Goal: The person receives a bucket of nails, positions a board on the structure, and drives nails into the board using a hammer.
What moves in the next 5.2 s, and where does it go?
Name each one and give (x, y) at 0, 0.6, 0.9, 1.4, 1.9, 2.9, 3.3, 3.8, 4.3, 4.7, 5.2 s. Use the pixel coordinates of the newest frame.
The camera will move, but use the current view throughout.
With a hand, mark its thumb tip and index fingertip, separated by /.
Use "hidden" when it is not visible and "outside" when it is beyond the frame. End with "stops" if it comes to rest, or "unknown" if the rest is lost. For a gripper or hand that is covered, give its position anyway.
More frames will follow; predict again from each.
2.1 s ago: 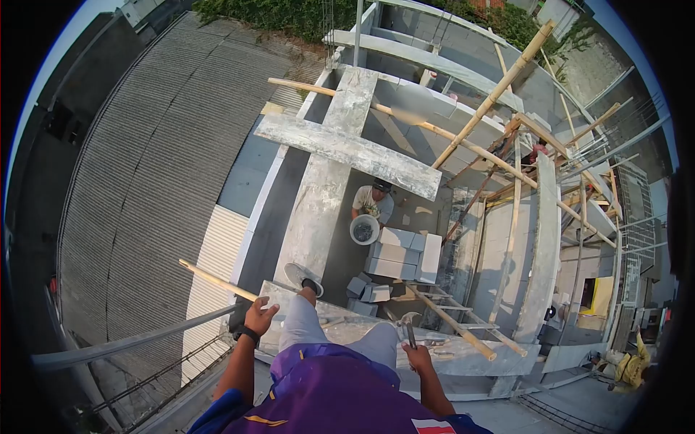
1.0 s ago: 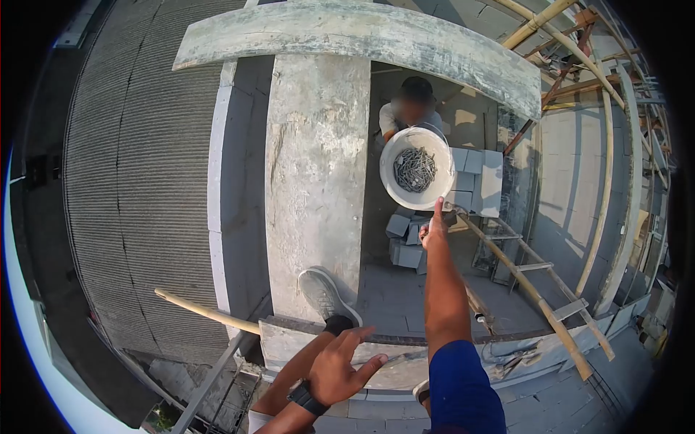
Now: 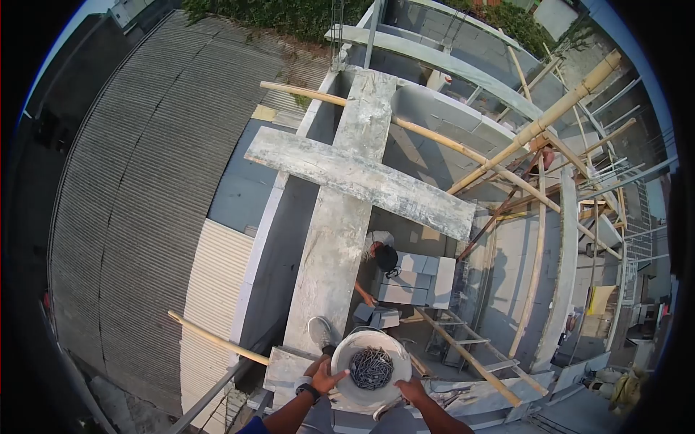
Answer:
white bucket of nails: (370, 369) (287, 338) (250, 334) (259, 341) (258, 337) (249, 286) (253, 279) (253, 285) (245, 275) (250, 244) (246, 206)
claw hammer: (391, 406) (383, 337) (405, 337) (399, 319) (413, 335) (430, 292) (436, 277) (437, 251) (420, 281) (435, 241) (449, 217)
left hand: (347, 371)/(336, 359) (262, 365)/(260, 361) (229, 361)/(228, 359) (234, 368)/(230, 364) (229, 362)/(227, 357) (216, 303)/(216, 301) (221, 287)/(217, 286) (220, 292)/(218, 289) (214, 277)/(214, 276) (220, 240)/(220, 241) (221, 192)/(222, 195)
right hand: (396, 383)/(396, 383) (370, 356)/(385, 367) (391, 354)/(408, 360) (388, 340)/(400, 347) (404, 354)/(420, 356) (421, 311)/(433, 321) (431, 297)/(446, 304) (429, 273)/(440, 283) (412, 298)/(424, 312) (426, 255)/(433, 273) (441, 235)/(446, 249)

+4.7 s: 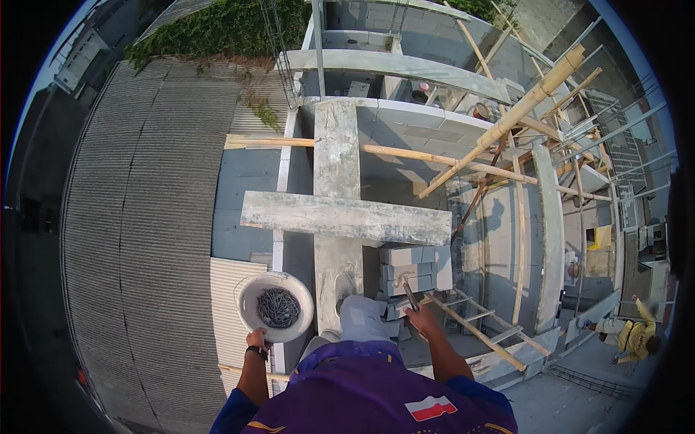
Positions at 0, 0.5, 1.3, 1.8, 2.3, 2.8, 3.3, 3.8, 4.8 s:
white bucket of nails: (276, 307) (263, 273) (270, 206) (305, 169) (323, 151) (328, 125) (328, 116) (327, 123) (326, 124)
claw hammer: (410, 295) (419, 272) (416, 234) (387, 200) (375, 174) (368, 148) (358, 130) (356, 129) (356, 113)
left hand: (264, 329)/(262, 327) (252, 300)/(252, 298) (255, 232)/(255, 234) (293, 186)/(290, 189) (309, 163)/(307, 165) (316, 136)/(314, 138) (317, 124)/(310, 123) (312, 127)/(307, 132) (280, 39)/(266, 37)
right hand: (405, 309)/(413, 316) (414, 290)/(421, 296) (409, 243)/(418, 254) (385, 206)/(391, 217) (375, 180)/(379, 180) (366, 150)/(370, 152) (359, 134)/(362, 134) (359, 134)/(362, 133) (358, 115)/(360, 117)

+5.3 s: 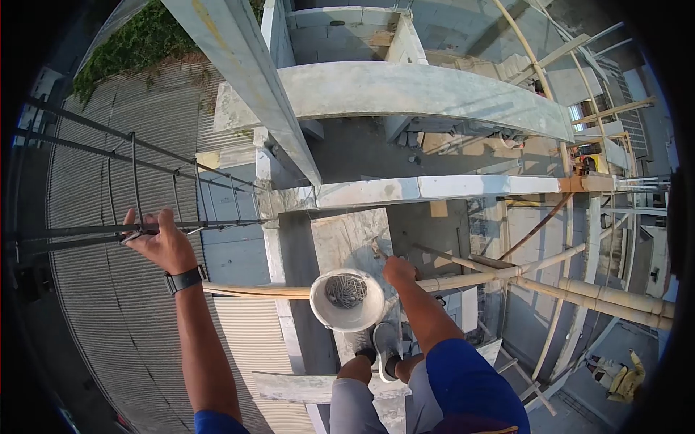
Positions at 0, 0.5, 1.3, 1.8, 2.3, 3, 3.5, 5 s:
claw hammer: (382, 254) (379, 254) (385, 215) (177, 60) (89, 131) (50, 142) (74, 132) hidden
left hand: (164, 210)/(132, 209) (165, 202)/(132, 206) (164, 217)/(128, 221) (166, 214)/(119, 234) (159, 225)/(129, 244) (315, 299)/(291, 323) (405, 231)/(401, 236) (388, 241)/(393, 232)
right hand: (387, 269)/(390, 267) (387, 269)/(389, 266) (392, 221)/(398, 221) (185, 71)/(203, 72) (54, 129)/(76, 136) (49, 133)/(72, 150) (58, 116)/(77, 137) (423, 207)/(417, 202)

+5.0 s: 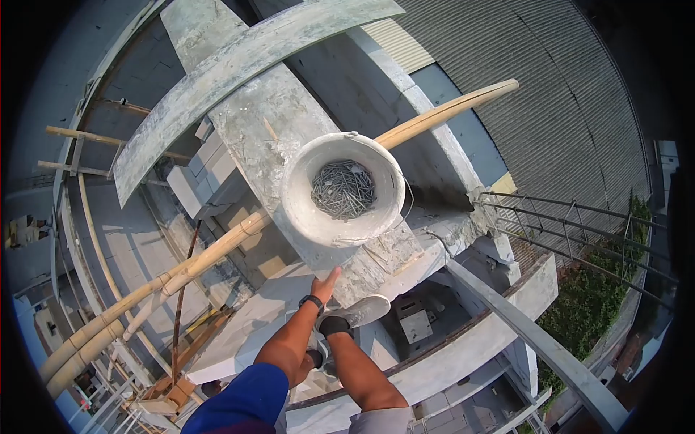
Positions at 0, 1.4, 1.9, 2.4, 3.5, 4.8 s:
left hand: (340, 267)/(336, 273) (327, 276)/(303, 239) (324, 279)/(306, 243) (326, 278)/(310, 239) (321, 274)/(302, 244) (306, 274)/(294, 238)

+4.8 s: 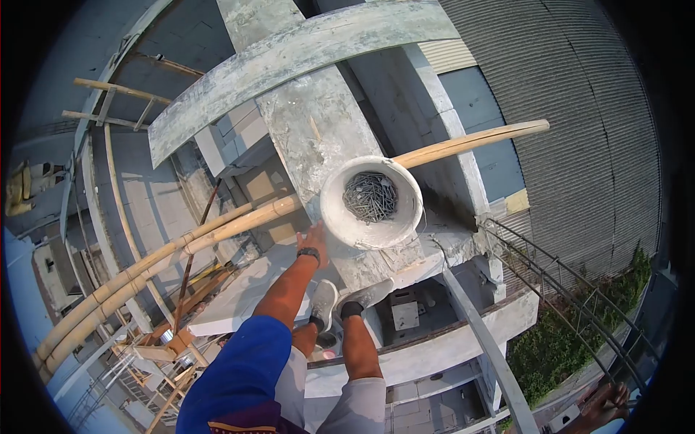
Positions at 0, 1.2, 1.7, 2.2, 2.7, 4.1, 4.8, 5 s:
claw hammer: hidden (404, 309) (370, 217) (365, 213) (364, 221) stops
short cement-stained board: (285, 58) (285, 58) (310, 51) (308, 47) (281, 57) hidden hidden hidden
left hand: (327, 261)/(322, 228) (293, 109)/(276, 115) (249, 92)/(250, 104) (237, 89)/(238, 94) (223, 99)/(226, 106) unknown
right hand: (615, 354)/(607, 344) (388, 326)/(387, 338) (358, 225)/(363, 237) (345, 224)/(366, 230) (363, 233)/(379, 238) (456, 432)/(462, 404) unknown

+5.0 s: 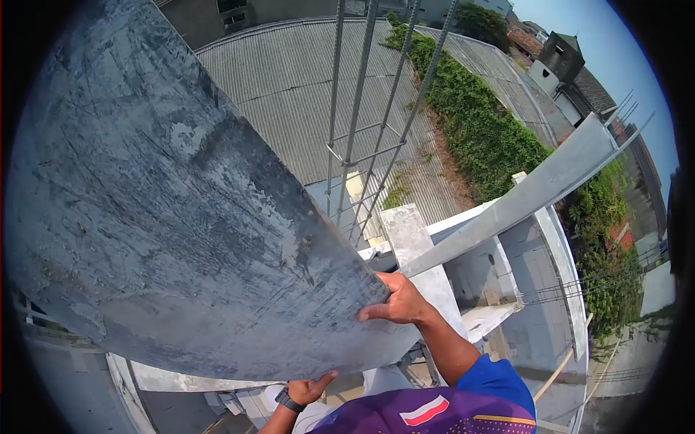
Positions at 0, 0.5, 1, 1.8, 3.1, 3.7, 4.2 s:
short cement-stained board: (185, 217) (524, 167) (604, 306) (551, 196) (557, 201) (557, 200) (541, 197)
left hand: (334, 375)/(330, 364) (392, 380)/(398, 365) (355, 232)/(321, 203) (343, 183)/(330, 158) (331, 187)/(315, 160) (336, 181)/(321, 153) (335, 186)/(322, 160)
right hand: (357, 317)/(352, 288) (518, 354)/(515, 314) (620, 335)/(611, 318) (545, 240)/(541, 238) (539, 242)/(535, 247) (534, 243)/(533, 245) (536, 234)/(540, 227)

